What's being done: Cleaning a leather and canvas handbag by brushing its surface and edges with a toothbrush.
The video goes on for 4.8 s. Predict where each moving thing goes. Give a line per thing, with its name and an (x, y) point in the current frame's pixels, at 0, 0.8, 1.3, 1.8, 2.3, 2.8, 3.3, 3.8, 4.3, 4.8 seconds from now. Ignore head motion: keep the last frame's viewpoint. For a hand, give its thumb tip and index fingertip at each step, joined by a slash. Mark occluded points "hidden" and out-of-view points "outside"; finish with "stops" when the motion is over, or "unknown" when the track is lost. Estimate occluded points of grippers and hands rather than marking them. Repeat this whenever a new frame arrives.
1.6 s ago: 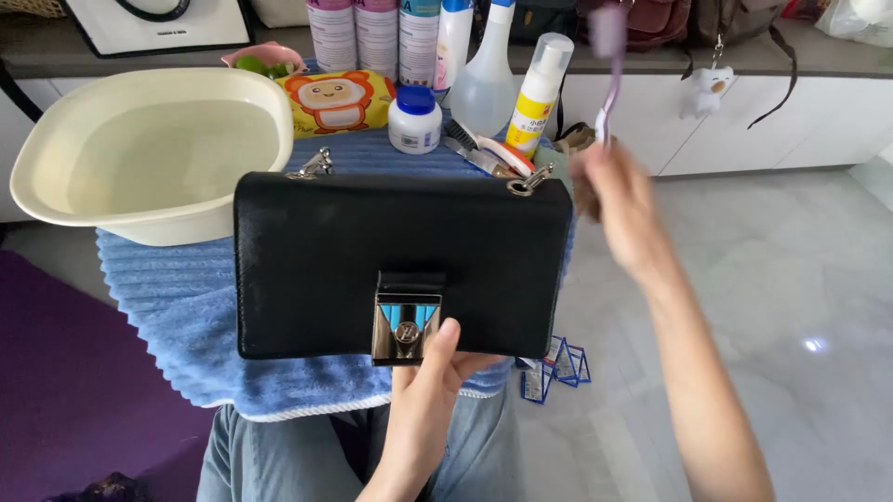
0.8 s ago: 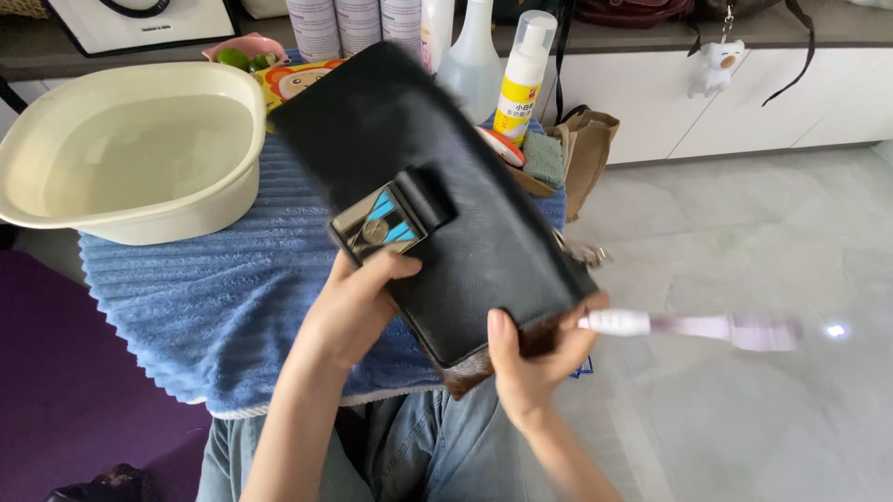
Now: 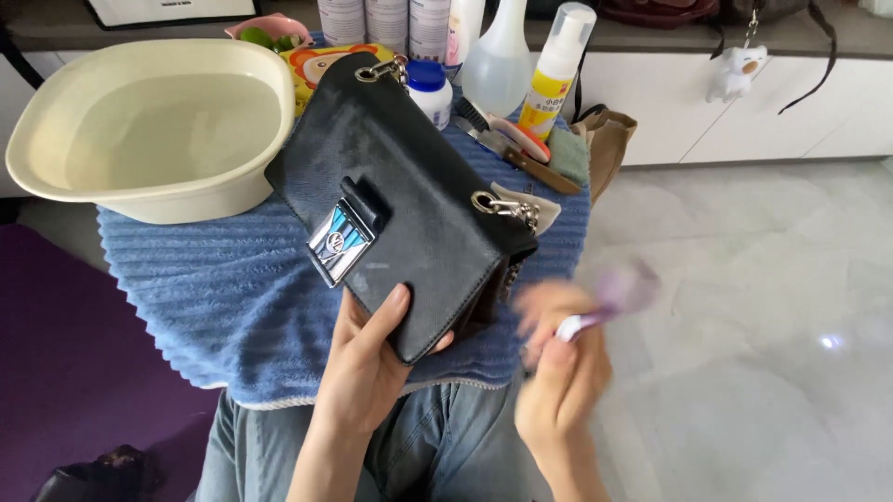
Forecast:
black and brown monogram handbag: (398, 206) (397, 207) (402, 208) (389, 207) (394, 213) (397, 210) (405, 198) (423, 192) (419, 198) (412, 202)
purple toothbrush: (589, 318) (514, 336) (486, 372) (565, 310) (545, 325) (529, 232) (521, 381) (558, 336) (545, 298) (527, 279)
left hand: (395, 297)/(393, 260) (391, 301)/(388, 256) (393, 301)/(391, 263) (386, 301)/(389, 263) (383, 306)/(386, 271) (392, 342)/(337, 310) (511, 356)/(399, 249) (491, 308)/(409, 234) (355, 264)/(327, 216) (342, 239)/(266, 190)
right hand: (566, 335)/(534, 340) (541, 400)/(519, 346) (524, 427)/(499, 372) (582, 377)/(581, 322) (556, 378)/(553, 328) (505, 278)/(486, 264) (473, 374)/(464, 353) (520, 345)/(503, 319) (518, 316)/(498, 278) (499, 300)/(490, 255)

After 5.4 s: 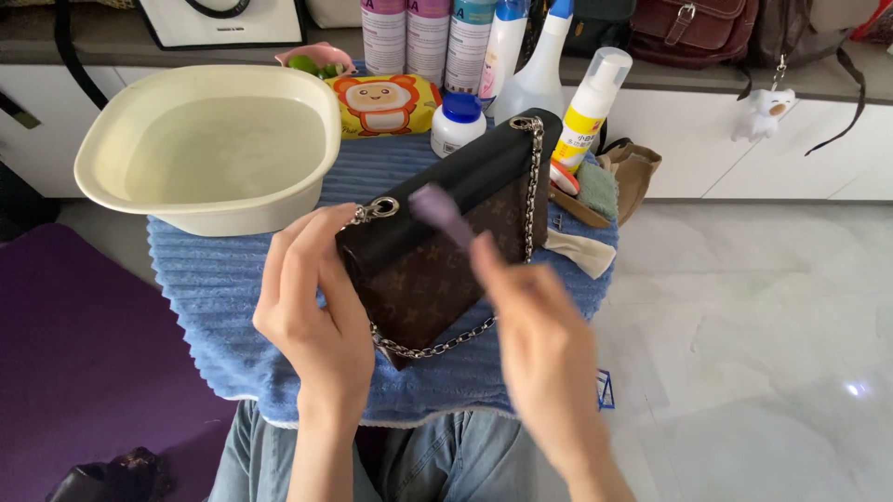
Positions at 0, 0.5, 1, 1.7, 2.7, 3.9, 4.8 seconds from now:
purple toothbrush: (477, 251) (511, 207) (461, 254) (507, 200) (460, 274) (471, 253) (493, 227)
left hand: (331, 248)/(348, 215) (325, 238)/(335, 205) (324, 249)/(339, 222) (331, 260)/(344, 234) (326, 263)/(339, 237) (323, 253)/(333, 229) (323, 250)/(333, 230)
right hand: (499, 301)/(480, 237) (532, 265)/(515, 207) (499, 313)/(462, 248) (540, 254)/(501, 191) (485, 324)/(462, 270) (483, 302)/(474, 249) (501, 279)/(495, 228)

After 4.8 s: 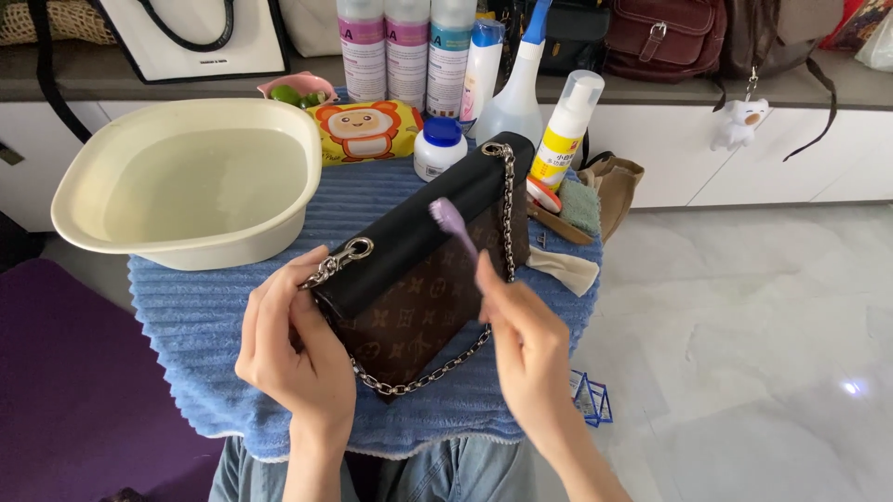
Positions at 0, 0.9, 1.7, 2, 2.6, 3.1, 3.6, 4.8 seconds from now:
purple toothbrush: (473, 255) (423, 319) (411, 329) (422, 325) (470, 268) (491, 241) (512, 226) (495, 238)
right hand: (485, 306)/(475, 257) (442, 352)/(424, 318) (437, 366)/(414, 329) (436, 358)/(416, 330) (486, 322)/(465, 277) (503, 296)/(494, 248) (521, 293)/(511, 232) (522, 304)/(500, 237)

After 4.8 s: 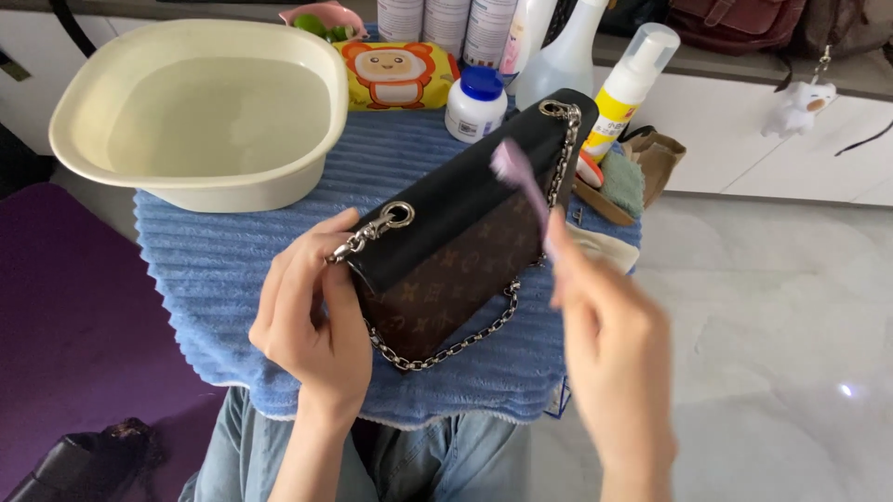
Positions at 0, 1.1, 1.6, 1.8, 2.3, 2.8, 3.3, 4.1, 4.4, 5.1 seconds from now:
black and brown monogram handbag: (466, 226) (461, 229) (459, 232) (462, 235) (457, 230) (455, 206) (456, 227) (446, 229) stops
purple toothbrush: (544, 216) (584, 155) (526, 189) (493, 238) (570, 236) (623, 221) (679, 188) (631, 224) (628, 235) (647, 232)
left hand: (338, 259)/(347, 239) (340, 260)/(345, 241) (336, 259)/(344, 241) (334, 265)/(343, 243) (390, 253)/(315, 198) (348, 177)/(297, 132) (338, 175)/(320, 116) (361, 210)/(307, 155) (360, 210)/(307, 157) (362, 220)/(307, 168)
right hand: (566, 294)/(551, 216) (611, 202)/(594, 152) (550, 254)/(531, 177) (506, 283)/(496, 242) (579, 299)/(578, 235) (598, 255)/(610, 249) (649, 228)/(629, 209) (626, 253)/(639, 211) (629, 261)/(634, 221) (655, 254)/(659, 218)

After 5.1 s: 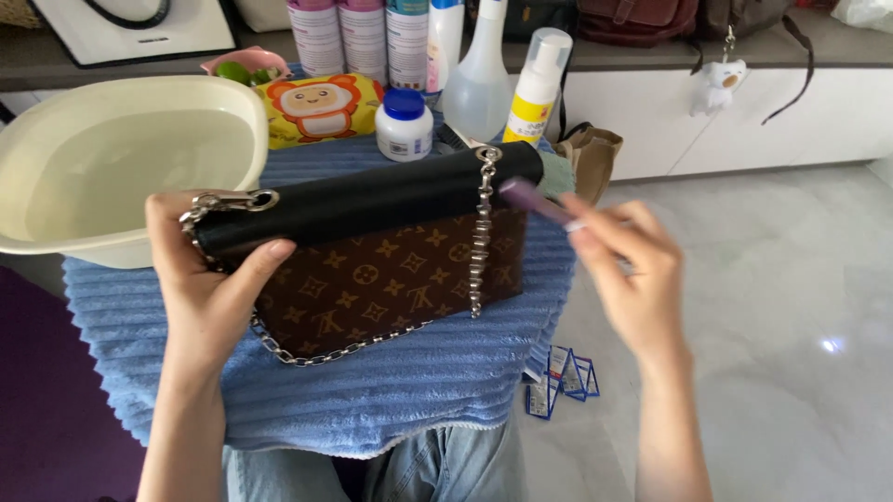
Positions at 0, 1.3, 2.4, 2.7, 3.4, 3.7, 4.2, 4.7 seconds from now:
black and brown monogram handbag: (377, 248) (373, 248) (315, 193) (342, 211) (344, 237) (345, 236) (349, 239) (393, 265)
purple toothbrush: (561, 216) (550, 235) (419, 497) outside (349, 157) (353, 51) (412, 7) (563, 164)
left hand: (285, 246)/(216, 203) (277, 238)/(213, 193) (217, 223)/(115, 205) (255, 229)/(175, 198) (294, 252)/(209, 222) (301, 258)/(213, 227) (283, 257)/(209, 218) (229, 229)/(186, 206)
right hand: (572, 236)/(567, 201) (569, 283)/(557, 249) outside/(399, 498) outside (367, 63)/(356, 55) (345, 85)/(364, 86) (380, 33)/(365, 29) (541, 212)/(525, 213)

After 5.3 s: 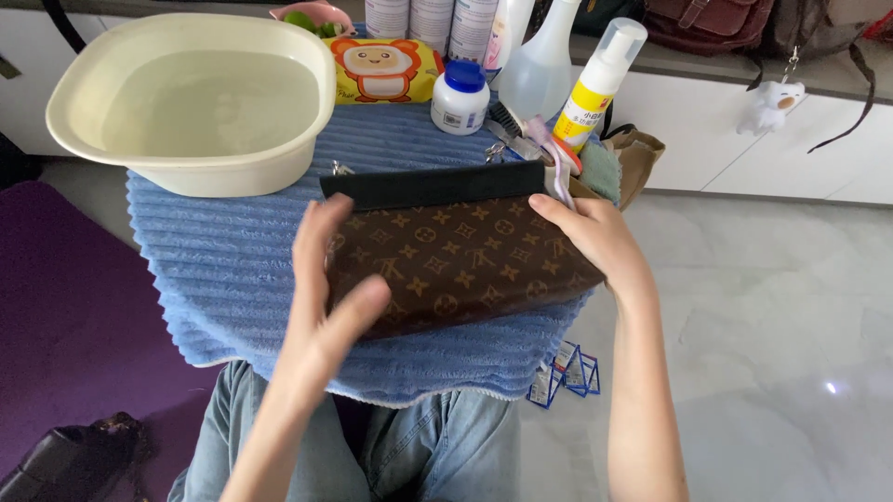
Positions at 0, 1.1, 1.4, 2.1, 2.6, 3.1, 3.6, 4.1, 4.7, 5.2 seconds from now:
black and brown monogram handbag: (458, 248) (440, 245) (437, 250) (436, 252) (434, 252) (437, 252) (438, 247) (441, 254) (434, 259) (441, 253)
purple toothbrush: (558, 170) (424, 350) (468, 337) (560, 315) (578, 311) (558, 318) (575, 306) (432, 348) (417, 347) (410, 347)
left hand: (380, 292)/(345, 203) (365, 308)/(373, 282) (347, 305)/(375, 287) (364, 309)/(376, 286) (360, 314)/(371, 283) (360, 312)/(369, 286) (359, 308)/(370, 285) (327, 306)/(371, 284) (319, 311)/(366, 290) (348, 323)/(357, 293)
right hand: (538, 202)/(557, 237) (430, 408)/(424, 357) (466, 393)/(471, 335) (540, 363)/(562, 312) (565, 356)/(586, 309) (556, 366)/(564, 315) (561, 356)/(586, 307) (442, 405)/(432, 347) (428, 394)/(423, 346) (430, 394)/(417, 341)

